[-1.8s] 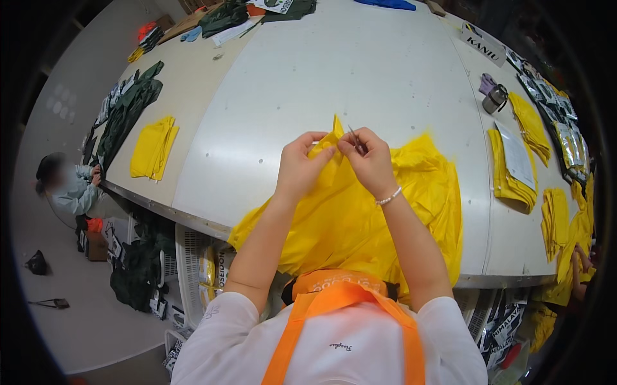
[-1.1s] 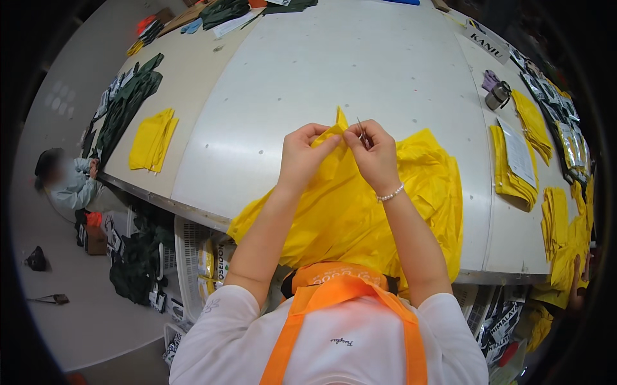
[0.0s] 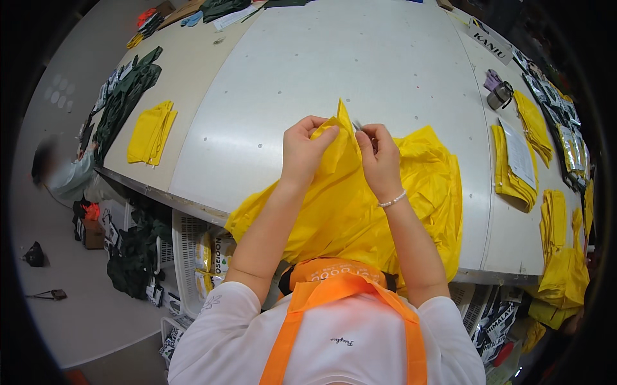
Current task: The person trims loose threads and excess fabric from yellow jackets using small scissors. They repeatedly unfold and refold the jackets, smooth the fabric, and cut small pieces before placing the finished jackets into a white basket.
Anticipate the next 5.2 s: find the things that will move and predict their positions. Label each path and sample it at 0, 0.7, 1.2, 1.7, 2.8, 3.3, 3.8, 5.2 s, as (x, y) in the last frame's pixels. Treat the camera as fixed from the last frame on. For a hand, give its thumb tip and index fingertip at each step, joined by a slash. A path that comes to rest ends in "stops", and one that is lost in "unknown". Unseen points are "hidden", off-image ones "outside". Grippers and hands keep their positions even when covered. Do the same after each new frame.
yellow jacket: (349, 204) (342, 200) (338, 193) (376, 196) (373, 200) (373, 196) (354, 197) outside
small thread scissors: (362, 131) (373, 112) (408, 108) (501, 229) stops
left hand: (336, 128)/(334, 125) (275, 187)/(274, 187) (224, 158)/(234, 157) (341, 208)/(339, 204) (341, 172)/(337, 168) (275, 142)/(273, 142) (388, 177)/(397, 183) unknown
right hand: (358, 135)/(362, 135) (362, 113)/(362, 116) (400, 104)/(396, 119) (498, 228)/(501, 227) (431, 175)/(436, 163) (433, 182)/(444, 168) (403, 217)/(392, 209) unknown

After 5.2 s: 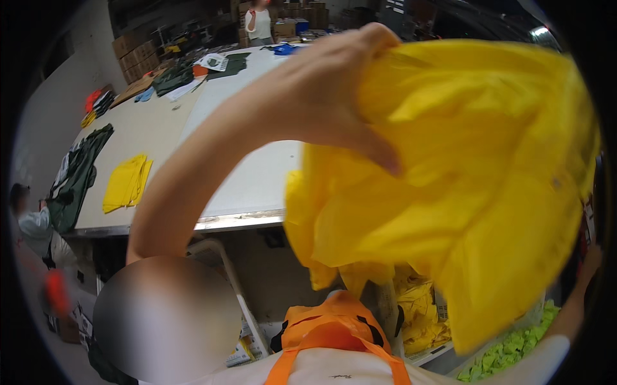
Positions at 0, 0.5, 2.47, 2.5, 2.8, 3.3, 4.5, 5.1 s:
yellow jacket: (443, 178) (331, 72) (300, 157) (302, 157) (301, 155) (299, 148) (325, 143) (311, 139)
left hand: (388, 160)/(391, 44) outside (265, 213)/(258, 198) (266, 212)/(259, 196) (273, 180)/(270, 169) (272, 166)/(272, 165) (271, 180)/(272, 184) (314, 177)/(318, 181)
right hand: (582, 125)/(579, 126) outside (353, 185)/(357, 171) (365, 187)/(371, 173) (364, 166)/(370, 154) (276, 191)/(280, 194) (406, 161)/(408, 166) (322, 196)/(326, 195)

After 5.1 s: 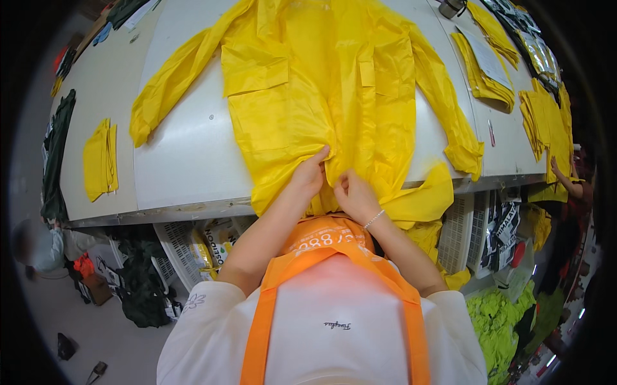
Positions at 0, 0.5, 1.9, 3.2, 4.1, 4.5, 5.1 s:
yellow jacket: (323, 82) (326, 82) (333, 90) (327, 90) (324, 103) (326, 107) (326, 116)
left hand: (326, 146)/(332, 146) (323, 151)/(329, 148) (339, 156)/(339, 154) (325, 181)/(324, 180) (342, 229)/(331, 218) (335, 249)/(322, 245) (322, 271)/(313, 279)
right hand: (337, 184)/(342, 179) (340, 165)/(344, 165) (349, 179)/(348, 184) (336, 184)/(341, 186) (351, 205)/(348, 204) (331, 123)/(334, 119) (345, 145)/(349, 141)

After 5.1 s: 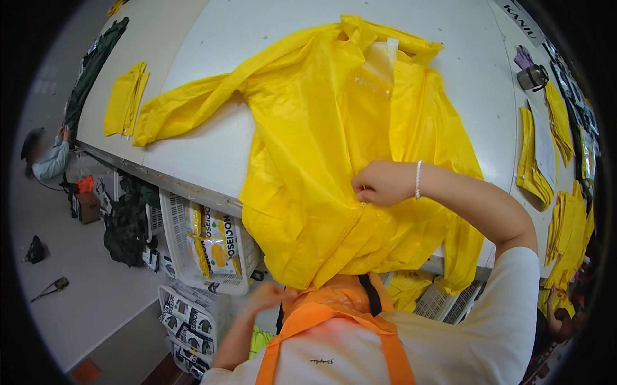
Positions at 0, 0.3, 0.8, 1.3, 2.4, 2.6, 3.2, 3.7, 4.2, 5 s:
yellow jacket: (352, 159) (347, 158) (362, 152) (357, 137) (376, 102) (374, 108) (371, 109) (369, 121) (374, 131) (366, 104)
small thread scissors: (516, 225) (516, 225) (516, 225) (516, 225) (516, 225) (516, 225) (515, 223) (515, 224) (513, 229) (400, 39)
left hand: (292, 297)/(281, 299) (270, 171)/(265, 160) (229, 169)/(217, 161) (337, 212)/(325, 174) (404, 13)/(395, 9) (403, 36)/(391, 42) (388, 47)/(394, 44) (385, 50)/(377, 46) (377, 41)/(372, 42) (384, 43)/(381, 45)
right hand: (358, 199)/(366, 195) (347, 220)/(354, 217) (361, 198)/(366, 199) (348, 179)/(350, 177) (398, 41)/(397, 39) (406, 48)/(408, 42) (504, 219)/(509, 220) (502, 222)/(513, 227) (509, 232)/(514, 229) (397, 53)/(403, 49)

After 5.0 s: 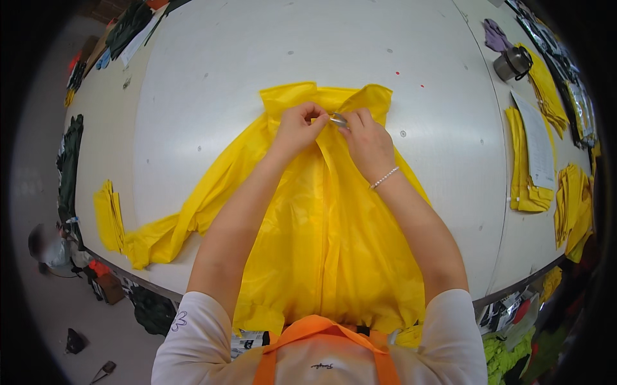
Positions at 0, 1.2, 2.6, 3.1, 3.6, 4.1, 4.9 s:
yellow jacket: (323, 207) (324, 210) (325, 211) (324, 223) (324, 231) (321, 232) (328, 235)
small thread scissors: (339, 120) hidden (488, 184) stops
left hand: (325, 116)/(323, 118) (255, 327)/(251, 317) (318, 133)/(316, 144) (321, 205)/(310, 210) (312, 201)/(308, 215) (307, 204)/(309, 213) (215, 235)/(212, 231)
right hand: (343, 130)/(348, 121) (474, 167)/(482, 158) (325, 141)/(324, 136) (339, 216)/(345, 210) (325, 217)/(332, 208) (317, 218)/(323, 212) (430, 273)/(436, 274)

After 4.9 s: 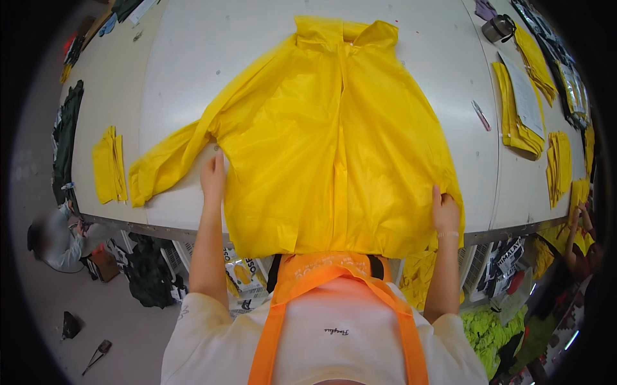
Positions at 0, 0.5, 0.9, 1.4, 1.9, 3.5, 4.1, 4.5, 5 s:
yellow jacket: (339, 144) (329, 139) (327, 138) (319, 141) (324, 142) (321, 115) (321, 117) (322, 118) (327, 134)
left hand: (225, 156)/(220, 157) (181, 91)/(160, 90) (318, 141)/(304, 146) (309, 135)/(312, 151) (287, 208)/(273, 187) (287, 182)/(277, 180) (314, 149)/(313, 159) (320, 199)/(308, 207) (325, 218)/(317, 227)
right hand: (436, 188)/(442, 196) (467, 106)/(476, 111) (332, 150)/(339, 148) (317, 153)/(323, 154) (368, 183)/(378, 161) (335, 156)/(341, 155) (316, 162)/(321, 157) (320, 142)/(325, 140) (334, 232)/(339, 234)

